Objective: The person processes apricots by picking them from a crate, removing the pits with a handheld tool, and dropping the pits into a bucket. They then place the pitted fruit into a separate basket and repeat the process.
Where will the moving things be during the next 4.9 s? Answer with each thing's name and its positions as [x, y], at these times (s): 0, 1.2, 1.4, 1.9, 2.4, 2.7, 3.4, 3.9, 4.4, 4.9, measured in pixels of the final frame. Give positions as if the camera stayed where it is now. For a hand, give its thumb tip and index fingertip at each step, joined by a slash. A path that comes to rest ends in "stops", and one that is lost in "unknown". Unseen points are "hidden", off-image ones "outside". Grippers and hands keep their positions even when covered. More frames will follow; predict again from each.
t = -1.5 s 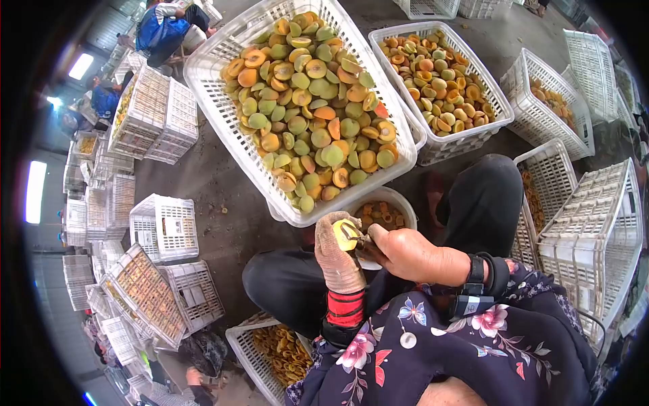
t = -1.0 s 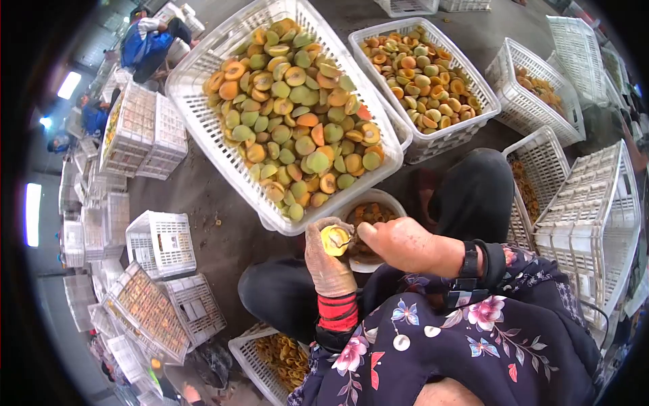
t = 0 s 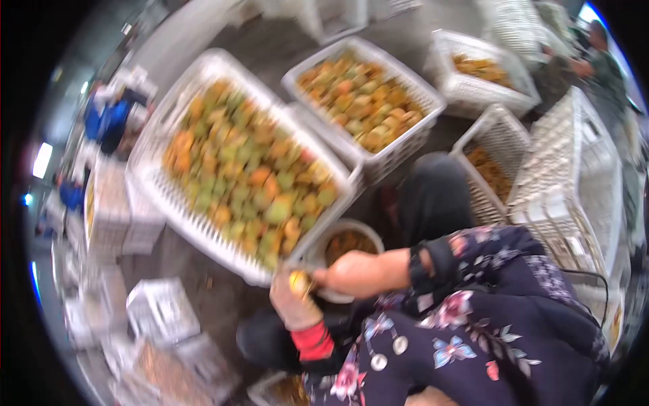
metal pitting tool: [312, 282] [307, 248] [328, 116] [264, 216] [311, 277] [312, 278] [313, 257] [320, 274] [317, 281] [320, 280]
yellow apricot half: [299, 282] [319, 256] [329, 130] hidden hidden hidden hidden hidden hidden hidden
left hand: [304, 274]/[297, 269] [292, 261]/[307, 249] [291, 264]/[297, 254] [280, 266]/[290, 254] [271, 277]/[290, 260] [275, 281]/[293, 265] [291, 276]/[283, 258] [296, 273]/[292, 265] [270, 279]/[291, 267] [293, 269]/[305, 270]
right hand: [333, 294]/[323, 284] [322, 250]/[323, 234] [320, 149]/[328, 137] [283, 225]/[276, 214] [326, 283]/[326, 268] [334, 287]/[334, 275] [314, 276]/[312, 274] [331, 286]/[334, 271] [331, 291]/[328, 275] [332, 292]/[335, 280]

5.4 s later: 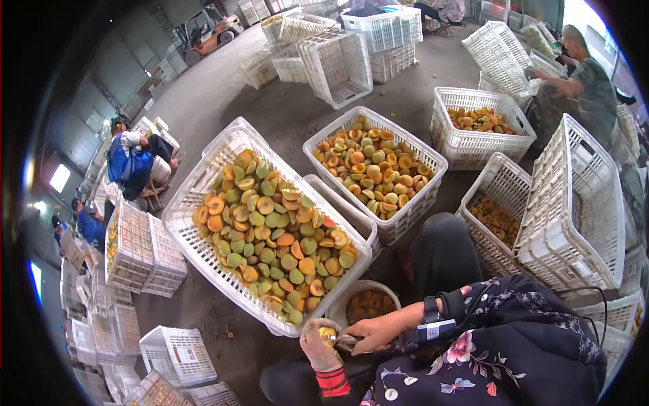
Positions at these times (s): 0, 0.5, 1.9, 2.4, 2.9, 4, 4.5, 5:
metal pitting tool: [345, 340] [340, 345] [304, 241] [332, 303] [325, 315] [343, 343] stops
yellow-green apricot half: hidden hidden hidden [331, 314] [322, 329] [326, 343] [323, 343] [320, 342]
left hand: [309, 320]/[330, 327] [303, 327]/[320, 324] [319, 320]/[324, 312] [327, 321]/[316, 307] [302, 332]/[317, 316] [304, 328]/[324, 331] [303, 327]/[323, 333] [298, 328]/[320, 330]
right hand: [354, 353]/[351, 347] [351, 356]/[350, 349] [314, 256]/[307, 238] [332, 300]/[335, 321] [329, 320]/[337, 333] [359, 349]/[354, 338] [355, 350]/[349, 341] [344, 355]/[343, 347]

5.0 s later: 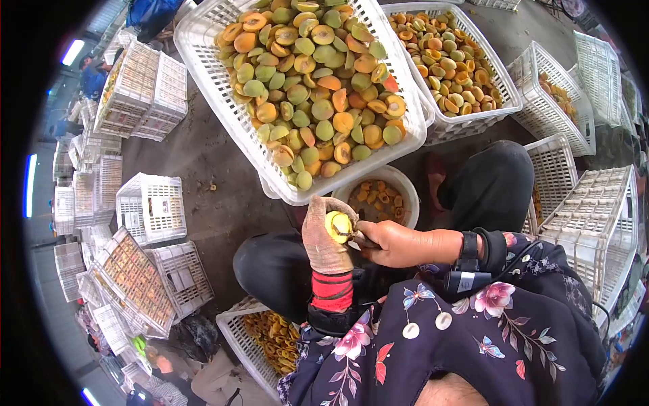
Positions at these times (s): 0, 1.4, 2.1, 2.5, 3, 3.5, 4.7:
metal pitting tool: [358, 238] [360, 241] [365, 211] [453, 53] [351, 98] [366, 213] [364, 241]
yellow-green apricot half: [339, 225] [344, 226] [355, 224] hidden hidden hidden hidden
left hand: [316, 196]/[344, 209] [310, 198]/[339, 210] [322, 197]/[347, 189] [337, 189]/[353, 189] [331, 191]/[339, 184] [313, 198]/[347, 191] [322, 198]/[351, 207]
right hand: [360, 252]/[360, 240] [371, 247]/[370, 236] [366, 229]/[372, 211] [428, 76]/[439, 62] [357, 119]/[364, 112] [377, 227]/[386, 212] [371, 254]/[370, 243]

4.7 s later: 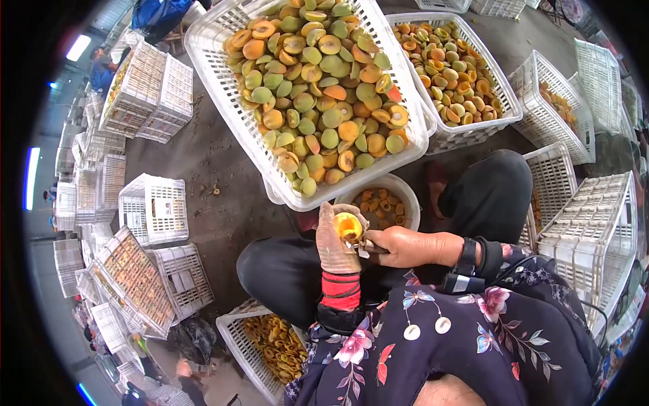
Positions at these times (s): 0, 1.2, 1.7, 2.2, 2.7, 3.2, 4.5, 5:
metal pitting tool: [366, 247] [388, 142] [363, 193] [365, 205] [357, 234] [355, 231] [356, 246] [366, 250]
yellow-green apricot half: hidden hidden [363, 209] [343, 215] [338, 223] [340, 227] [336, 237] [317, 225]
left hand: [326, 204]/[355, 213] [351, 199]/[362, 198] [355, 207]/[358, 193] [344, 210]/[342, 202] [314, 209]/[335, 209] [340, 218]/[335, 210] [323, 206]/[343, 215] [288, 205]/[310, 200]
right hand: [373, 259]/[372, 248] [397, 148]/[400, 140] [368, 214]/[369, 208] [373, 226]/[378, 209] [372, 245]/[372, 230] [375, 235]/[374, 225] [366, 268]/[366, 264] [383, 258]/[377, 245]

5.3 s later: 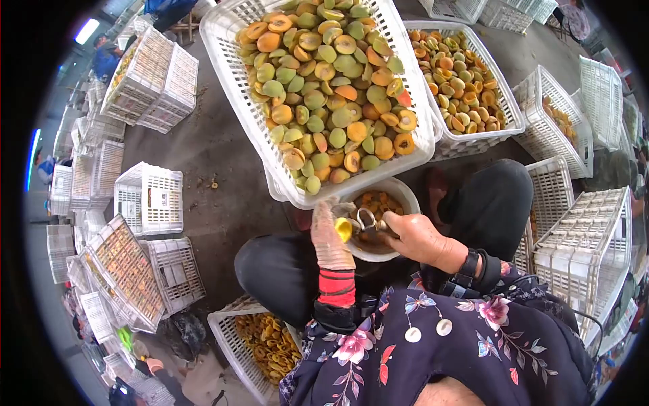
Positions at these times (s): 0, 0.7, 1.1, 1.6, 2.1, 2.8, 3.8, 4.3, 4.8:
metal pitting tool: [377, 225] [357, 124] [355, 194] [362, 234] [372, 242] [380, 191] [359, 218] [367, 228] [368, 241]
yellow-orange apricot half: hidden hidden [353, 202] [347, 227] [352, 233] [382, 217] hidden hidden hidden
yellow apricot half: hidden hidden hidden hidden hidden hidden [358, 207] [355, 225] [356, 230]
left hand: [318, 204]/[336, 197] [338, 200]/[351, 196] [337, 196]/[346, 186] [314, 207]/[349, 205] [322, 203]/[359, 211] [351, 200]/[365, 191] [331, 195]/[358, 191] [316, 205]/[348, 197] [342, 199]/[361, 204]
right hand: [389, 239]/[389, 227] [362, 142]/[368, 119] [361, 210]/[361, 184] [380, 244]/[381, 233] [377, 265]/[384, 264] [394, 206]/[397, 195] [370, 230]/[376, 215] [382, 243]/[386, 229] [372, 260]/[369, 245]

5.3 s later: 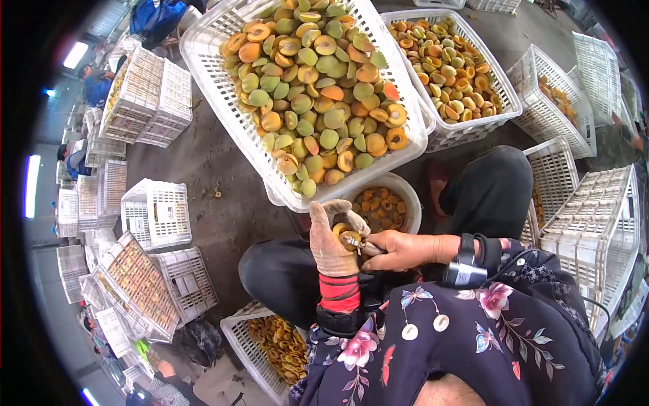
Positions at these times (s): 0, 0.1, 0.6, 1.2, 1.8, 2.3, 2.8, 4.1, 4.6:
metal pitting tool: [362, 246] [361, 249] [365, 214] [378, 143] [368, 135] [370, 214] [357, 234] [353, 234] [349, 238]
yellow apricot half: hidden hidden hidden hidden [372, 149] [334, 215] [339, 224] [331, 221] [334, 226]
left hand: [310, 205]/[345, 207] [304, 205]/[336, 203] [319, 203]/[340, 191] [343, 197]/[355, 193] [345, 195]/[357, 191] [345, 213]/[324, 199] [305, 212]/[338, 207] [306, 214]/[332, 209] [304, 213]/[336, 212]
right hand: [367, 269]/[368, 261] [367, 268]/[366, 253] [372, 232]/[376, 216] [383, 147]/[386, 139] [374, 158]/[380, 142] [373, 233]/[376, 213] [371, 245]/[376, 232] [352, 255]/[358, 249] [350, 259]/[352, 241]

